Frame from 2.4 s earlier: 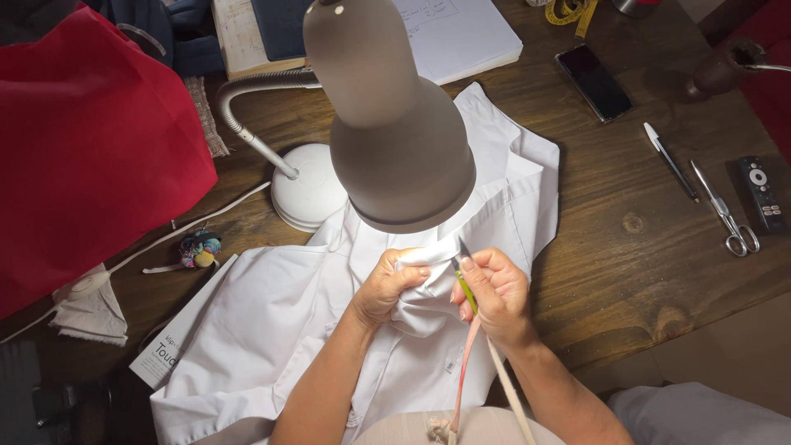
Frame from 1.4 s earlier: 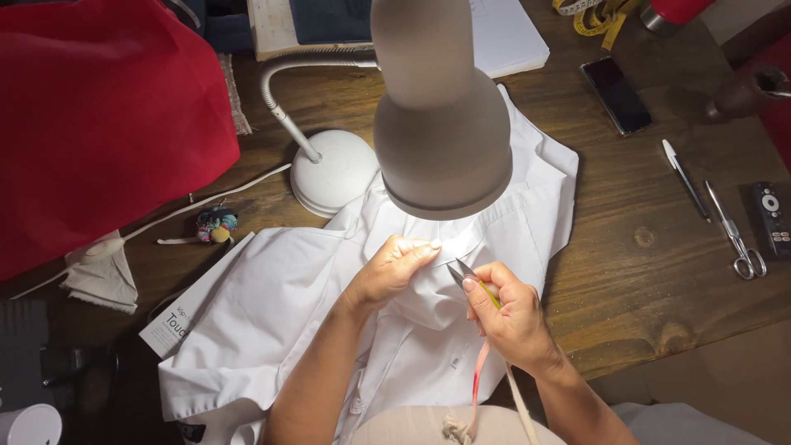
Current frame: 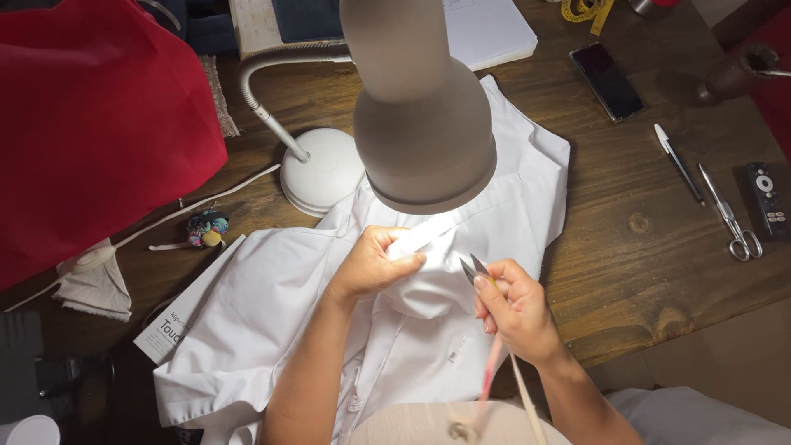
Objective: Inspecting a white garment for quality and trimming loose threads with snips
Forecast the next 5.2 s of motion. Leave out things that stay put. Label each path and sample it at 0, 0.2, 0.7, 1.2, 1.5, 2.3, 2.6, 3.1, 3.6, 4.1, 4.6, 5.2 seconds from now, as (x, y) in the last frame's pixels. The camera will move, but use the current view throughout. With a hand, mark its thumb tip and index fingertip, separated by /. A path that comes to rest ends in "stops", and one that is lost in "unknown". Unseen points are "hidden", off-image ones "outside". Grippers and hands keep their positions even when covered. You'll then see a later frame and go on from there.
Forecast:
yellow-green thread snips: (483, 281) (478, 358) (460, 369) stops
left hand: (425, 259)/(415, 265) (420, 255)/(409, 262) (432, 269)/(442, 240) (442, 259)/(438, 232) (447, 248)/(443, 235) (444, 254)/(452, 252) (446, 256)/(437, 252) (458, 259)/(444, 239) (453, 258)/(441, 232) (456, 268)/(450, 231) (464, 281)/(457, 239) (465, 265)/(462, 261)
right hand: (478, 282)/(476, 284) (463, 326)/(468, 314) (446, 257)/(443, 232) (451, 248)/(447, 239) (460, 240)/(460, 242) (477, 243)/(477, 257) (489, 247)/(500, 238) (454, 264)/(470, 256) (470, 262)/(470, 267) (476, 274)/(477, 260) (470, 271)/(464, 266) (467, 257)/(461, 243)

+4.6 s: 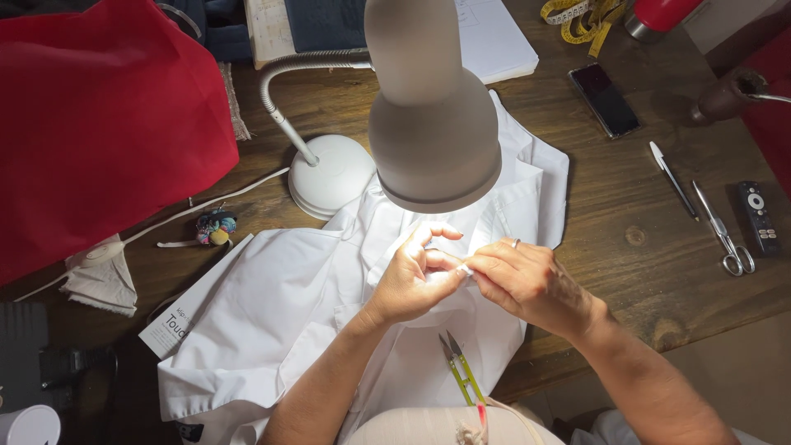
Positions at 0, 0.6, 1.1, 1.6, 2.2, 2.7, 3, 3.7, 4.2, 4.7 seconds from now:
yellow-green thread snips: (461, 366) (461, 366) (461, 366) (487, 343) (475, 278) (477, 274) (479, 274) (482, 273) (488, 272) (497, 267)
left hand: (465, 280)/(459, 240) (467, 264)/(464, 261) (451, 259)/(452, 237) (449, 266)/(454, 250) (452, 267)/(449, 253) (466, 265)/(459, 277) (461, 250)/(436, 273) (464, 266)/(441, 279) (463, 267)/(433, 273) (461, 267)/(435, 276)
right hand: (472, 268)/(467, 263) (469, 255)/(463, 242) (480, 322)/(500, 311) (477, 352)/(486, 359) (463, 282)/(456, 295) (463, 278)/(456, 284) (469, 279)/(466, 291) (474, 281)/(470, 292) (479, 278)/(476, 289) (488, 272)/(482, 282)

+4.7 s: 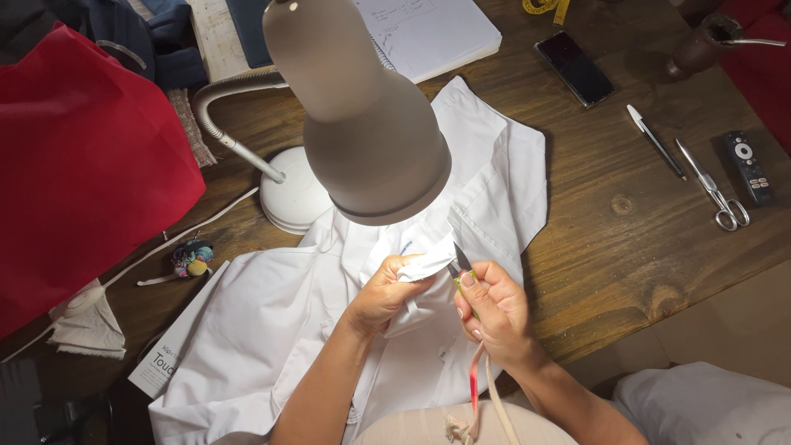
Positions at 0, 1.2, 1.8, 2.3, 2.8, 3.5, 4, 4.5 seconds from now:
yellow-green thread snips: (466, 276) (497, 285) (471, 265) (516, 228) (489, 277) (465, 293) (468, 297) (468, 300)
left hand: (436, 276)/(409, 289) (431, 301)/(425, 284) (441, 310)/(453, 283) (446, 277)/(440, 268) (411, 262)/(419, 266) (440, 258)/(437, 271) (453, 254)/(454, 268) (455, 253)/(456, 268)
right hand: (465, 277)/(461, 286) (485, 294)/(481, 292) (452, 278)/(455, 263) (494, 222)/(496, 217) (477, 278)/(476, 253) (451, 300)/(451, 269) (456, 307)/(466, 287) (455, 311)/(471, 294)

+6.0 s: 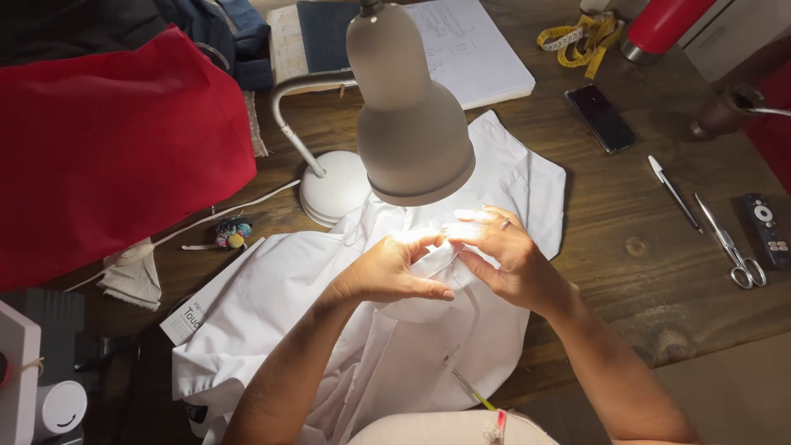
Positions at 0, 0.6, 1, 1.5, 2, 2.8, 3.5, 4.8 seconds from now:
left hand: (449, 290)/(444, 258) (438, 284)/(440, 246) (443, 251)/(443, 253) (448, 256)/(460, 262) (441, 250)/(446, 247) (438, 251)/(441, 239) (454, 250)/(452, 252) (385, 250)/(379, 264)
right hand: (455, 250)/(449, 242) (454, 257)/(448, 242) (461, 247)/(462, 244) (475, 268)/(494, 240) (451, 265)/(459, 254) (451, 265)/(455, 245) (465, 261)/(466, 247) (455, 334)/(465, 310)

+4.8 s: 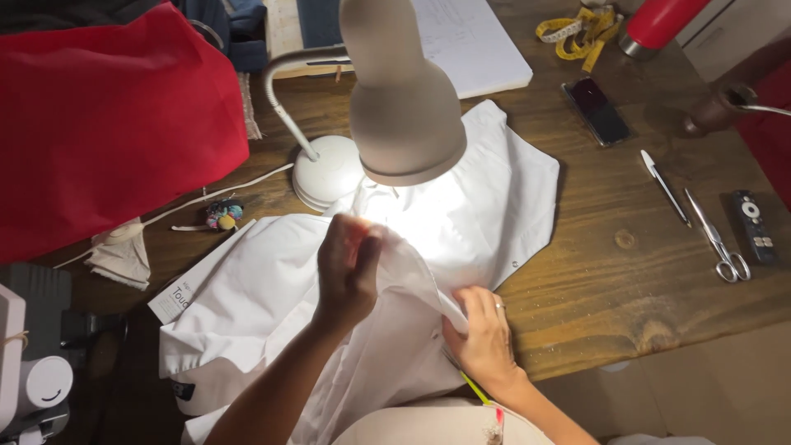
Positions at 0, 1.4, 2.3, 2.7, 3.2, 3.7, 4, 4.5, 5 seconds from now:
white garment: (389, 274) (496, 271) (478, 264) (474, 267) (481, 254) (504, 255) (506, 255) (478, 247) (484, 244)
left hand: (377, 232)/(371, 247) (208, 344)/(202, 350) (416, 300)/(423, 298) (431, 286)/(429, 279) (457, 251)/(454, 251) (456, 244)/(452, 236) (451, 237)/(446, 236) (454, 257)/(454, 237) (555, 275)/(548, 274)
right hand: (445, 321)/(456, 298) (580, 312)/(596, 292) (473, 316)/(475, 296) (490, 285)/(484, 284) (572, 281)/(563, 271) (632, 303)/(657, 299) (668, 262)/(663, 278) (598, 187)/(603, 187) (561, 316)/(576, 314)

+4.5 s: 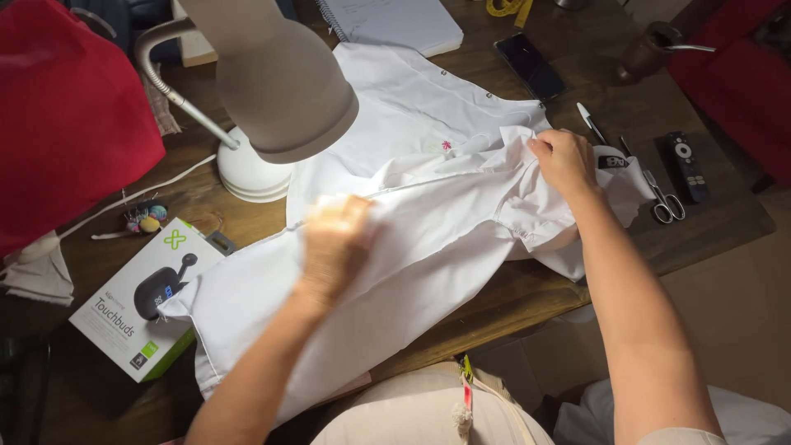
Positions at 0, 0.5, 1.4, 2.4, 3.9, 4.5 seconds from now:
white garment: (414, 216) (418, 212) (414, 223) (434, 233) (425, 224) (417, 229)
left hand: (384, 228)/(379, 208) (490, 235)/(482, 235) (381, 317)/(359, 315) (410, 305)/(420, 303) (342, 256)/(341, 261) (343, 255)/(342, 260)
right hand: (531, 141)/(537, 141) (493, 274)/(506, 270) (547, 235)/(552, 246) (561, 268)/(580, 273) (548, 202)/(547, 189) (479, 213)/(478, 209)

